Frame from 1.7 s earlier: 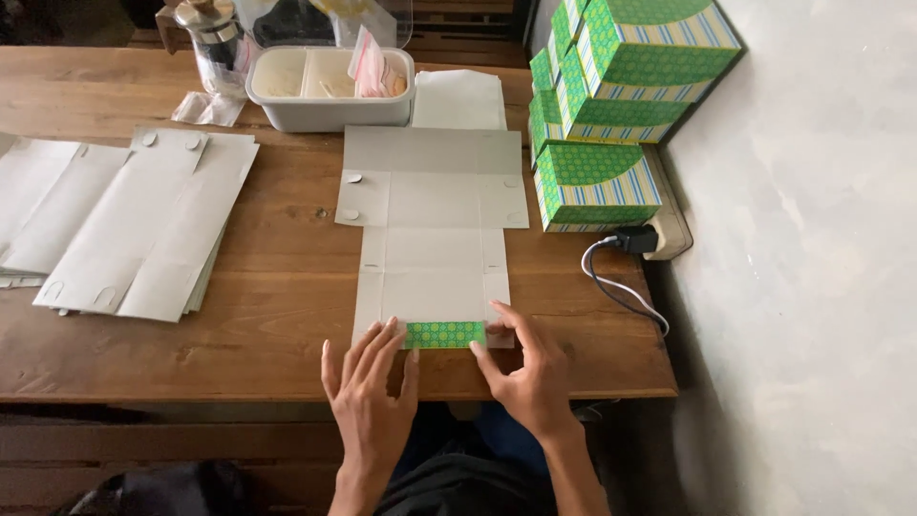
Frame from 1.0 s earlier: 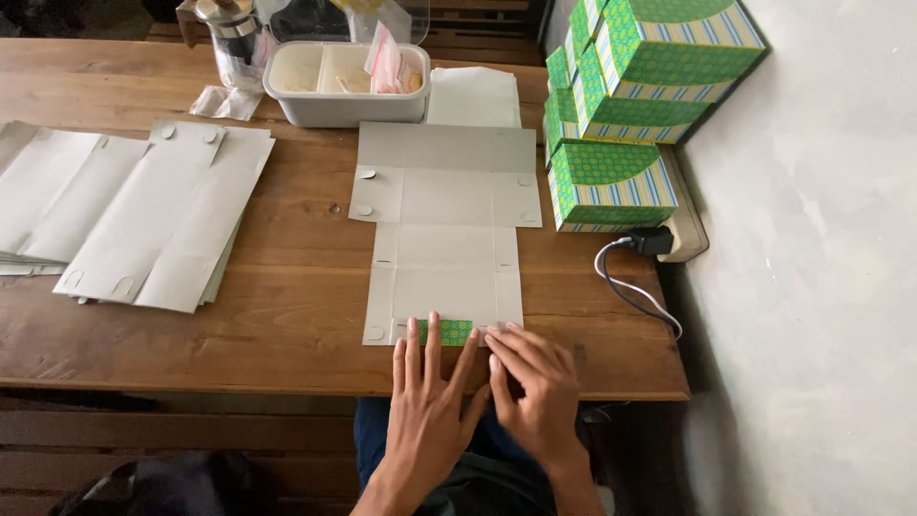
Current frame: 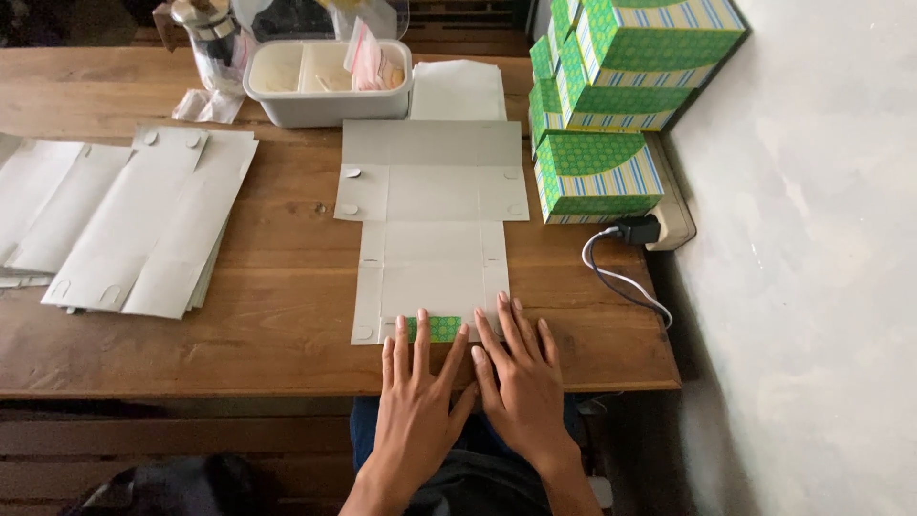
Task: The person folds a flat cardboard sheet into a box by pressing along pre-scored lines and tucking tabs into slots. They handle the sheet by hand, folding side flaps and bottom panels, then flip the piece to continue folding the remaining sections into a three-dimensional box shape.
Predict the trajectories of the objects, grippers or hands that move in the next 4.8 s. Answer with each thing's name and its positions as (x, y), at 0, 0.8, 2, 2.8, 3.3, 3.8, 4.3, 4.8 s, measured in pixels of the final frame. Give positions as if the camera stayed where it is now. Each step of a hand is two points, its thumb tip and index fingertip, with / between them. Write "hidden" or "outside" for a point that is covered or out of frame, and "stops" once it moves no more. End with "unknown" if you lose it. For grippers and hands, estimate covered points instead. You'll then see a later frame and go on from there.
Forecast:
left hand: (477, 382)/(466, 324) (476, 381)/(465, 325) (479, 382)/(464, 324) (476, 382)/(461, 326) (477, 388)/(459, 331) (460, 387)/(450, 332) (418, 394)/(417, 328) (417, 387)/(404, 319)
right hand: (476, 351)/(474, 308) (472, 348)/(478, 300) (473, 334)/(473, 295) (477, 365)/(477, 322) (476, 363)/(473, 319) (459, 341)/(463, 310) (414, 361)/(414, 310) (412, 367)/(399, 323)

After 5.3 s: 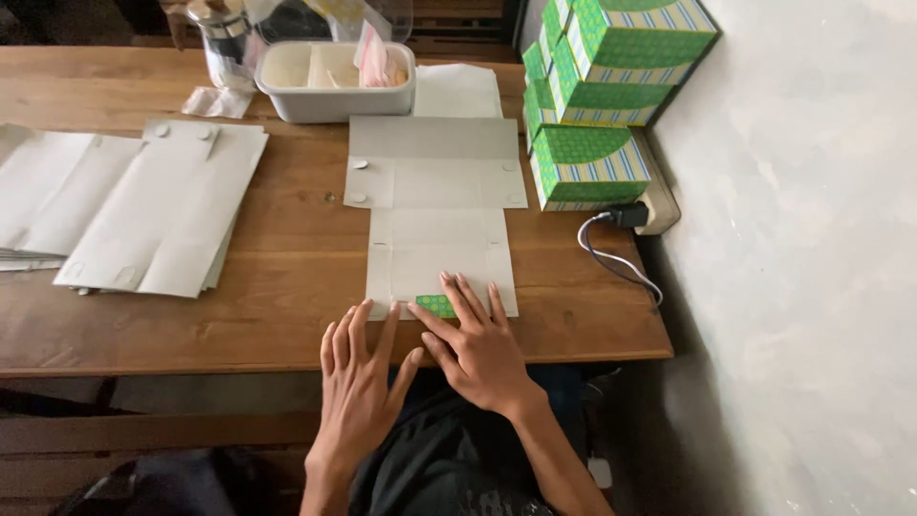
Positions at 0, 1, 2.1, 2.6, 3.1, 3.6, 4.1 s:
left hand: (416, 356)/(398, 305) (415, 364)/(399, 314) (417, 343)/(399, 301) (416, 361)/(398, 311) (419, 342)/(401, 299) (418, 347)/(397, 308) (412, 324)/(387, 303)
right hand: (423, 338)/(410, 302) (424, 337)/(412, 302) (421, 339)/(411, 301) (423, 338)/(411, 304) (421, 340)/(410, 302) (424, 339)/(411, 303) (504, 318)/(509, 280)

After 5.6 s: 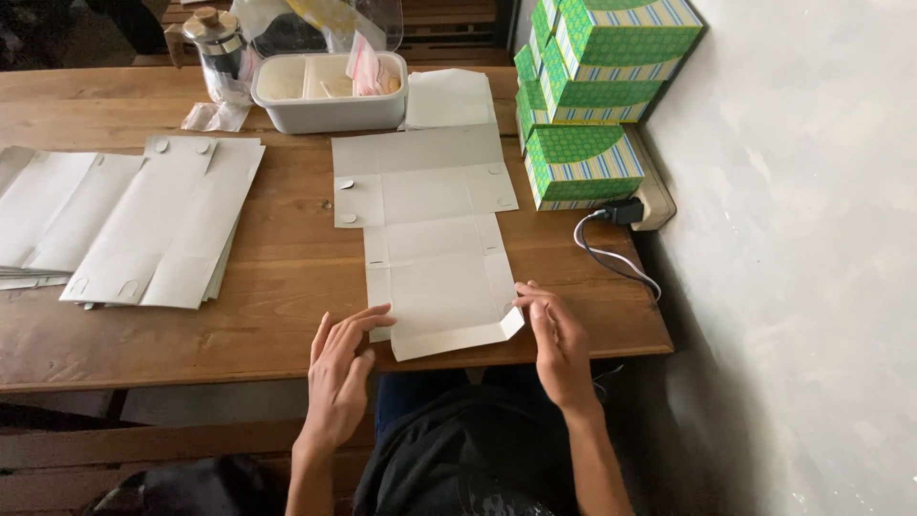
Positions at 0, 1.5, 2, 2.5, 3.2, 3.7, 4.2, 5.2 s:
left hand: (368, 357)/(394, 328) (491, 354)/(481, 280) (505, 361)/(478, 284) (502, 372)/(477, 287) (514, 386)/(481, 288) (505, 377)/(478, 289) stops
right hand: (533, 308)/(512, 308) (490, 322)/(478, 304) (493, 340)/(482, 312) (488, 330)/(484, 297) (484, 292)/(475, 265) (495, 352)/(484, 319) (492, 349)/(486, 313) (484, 323)/(479, 284)

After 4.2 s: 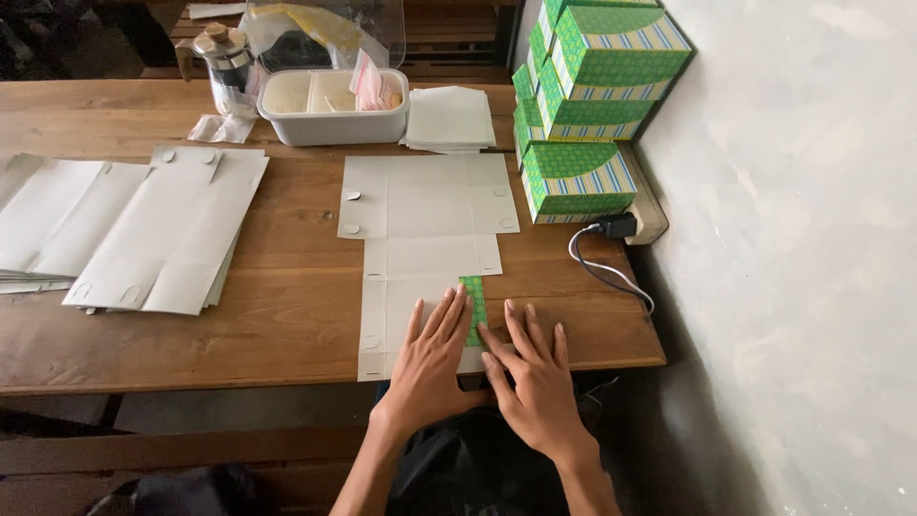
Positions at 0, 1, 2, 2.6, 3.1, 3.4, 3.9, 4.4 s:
left hand: (492, 387)/(472, 299) (498, 389)/(474, 299) (501, 390)/(474, 297) (497, 391)/(464, 291) (403, 349)/(338, 298) (404, 349)/(357, 300) (408, 349)/(376, 295) (410, 350)/(397, 308)
right hand: (484, 358)/(480, 322) (477, 332)/(474, 293) (481, 317)/(473, 286) (478, 343)/(470, 308) (476, 341)/(466, 308) (459, 341)/(436, 294) (457, 347)/(424, 302) (457, 347)/(411, 303)

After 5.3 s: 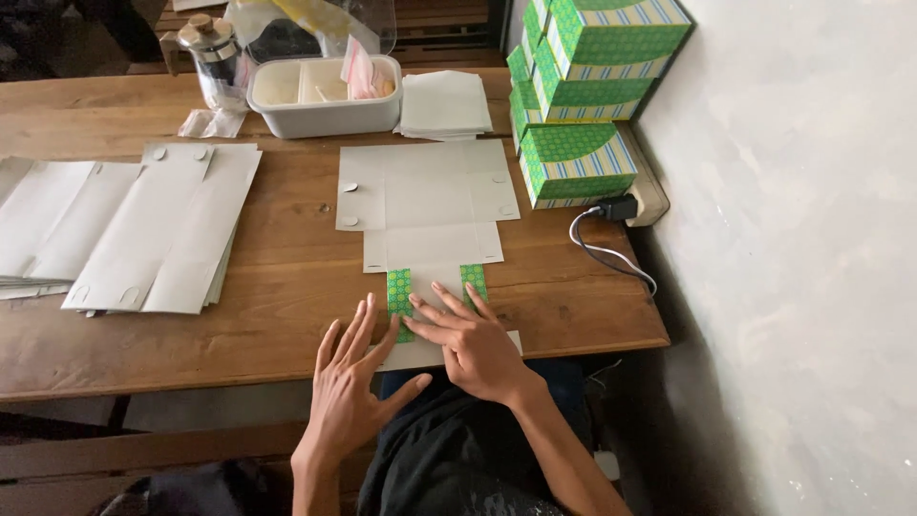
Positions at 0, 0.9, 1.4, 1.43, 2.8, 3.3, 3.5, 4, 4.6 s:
left hand: (427, 377)/(401, 315) (451, 354)/(394, 276) (444, 353)/(398, 287) (443, 356)/(398, 288) (425, 310)/(399, 271) (420, 322)/(395, 281) (420, 339)/(394, 287) (420, 370)/(396, 314) (420, 303)/(398, 273)

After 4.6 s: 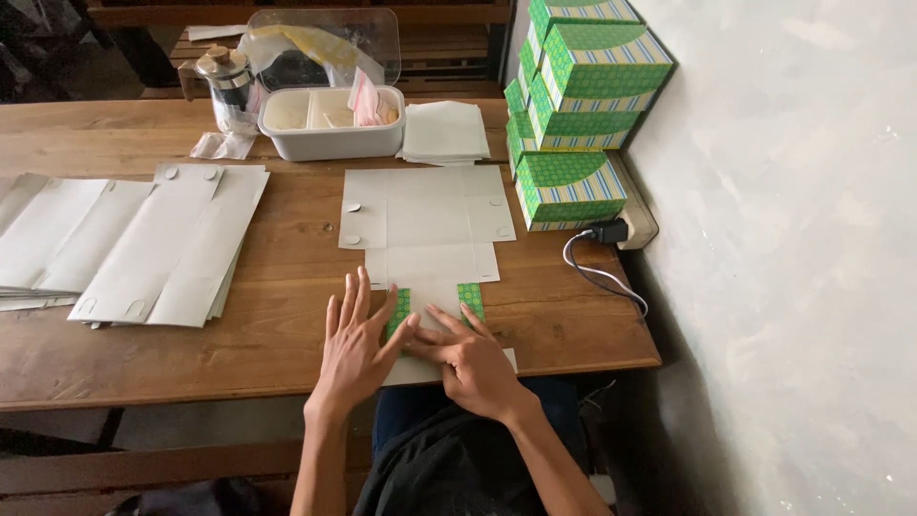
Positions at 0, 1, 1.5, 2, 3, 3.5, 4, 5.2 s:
green patterned cardboard box blank with a white inner side: (428, 259) (428, 260) (430, 259) (430, 257) (409, 263) (415, 266) (418, 270) (429, 270)
left hand: (418, 318)/(398, 290) (413, 383)/(393, 332) (408, 346)/(391, 303) (395, 330)/(392, 301) (379, 345)/(417, 320) (358, 343)/(384, 317) (378, 343)/(347, 308) (459, 368)/(416, 314)
right hand: (452, 360)/(400, 348) (444, 351)/(401, 346) (445, 355)/(399, 342) (421, 321)/(418, 313) (458, 275)/(465, 307) (508, 288)/(521, 320) (499, 310)/(519, 334) (465, 344)/(472, 325)

